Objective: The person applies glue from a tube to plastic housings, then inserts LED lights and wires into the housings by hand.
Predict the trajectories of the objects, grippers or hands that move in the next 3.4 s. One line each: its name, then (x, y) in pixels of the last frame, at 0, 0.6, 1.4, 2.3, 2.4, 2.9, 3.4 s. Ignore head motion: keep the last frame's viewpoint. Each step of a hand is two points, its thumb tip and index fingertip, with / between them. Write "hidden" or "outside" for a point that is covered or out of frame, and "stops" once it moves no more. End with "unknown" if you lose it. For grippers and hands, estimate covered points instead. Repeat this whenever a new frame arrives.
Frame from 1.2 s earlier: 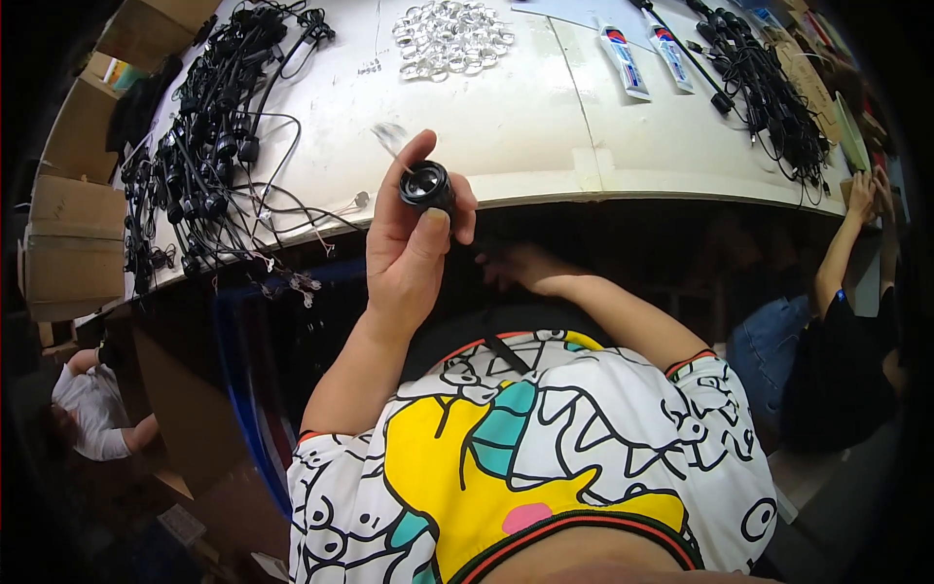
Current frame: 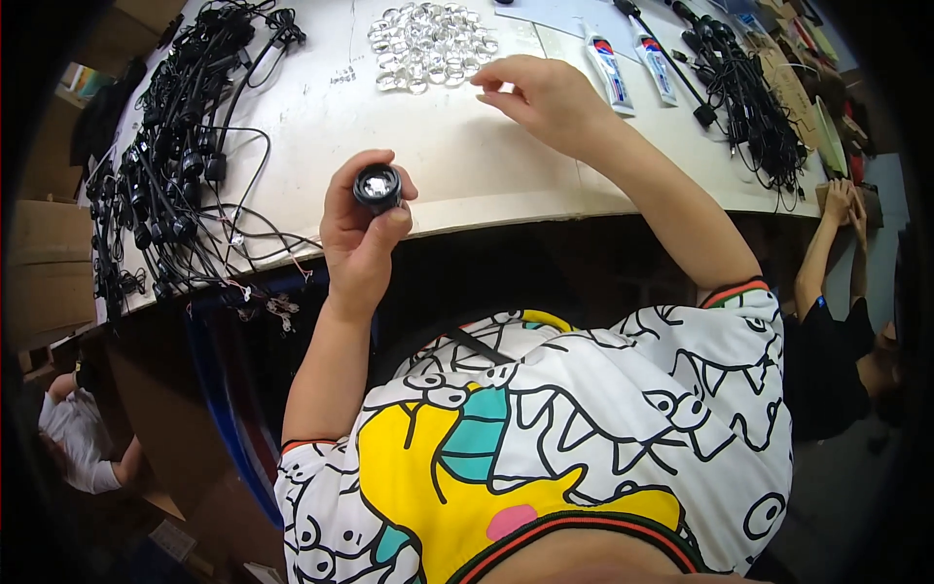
black cylindrical LED housing: (378, 187) (366, 223) (412, 242) (398, 256) (390, 260) (391, 250) (414, 243)
clear round lens: hidden hidden (437, 200) (398, 255) (390, 259) (391, 249) (415, 237)
black ring cap: hidden hidden hidden outside outside (488, 123) (445, 210)
left hand: (409, 212)/(389, 156) (398, 248)/(374, 177) (417, 276)/(436, 231) (413, 282)/(422, 243) (405, 290)/(415, 247) (397, 289)/(423, 230) (419, 265)/(430, 236)
right hand: (491, 96)/(483, 84) (461, 78)/(465, 73) (445, 210)/(432, 189) outside (498, 3)/outside (486, 110)/(493, 119) (465, 226)/(433, 193)

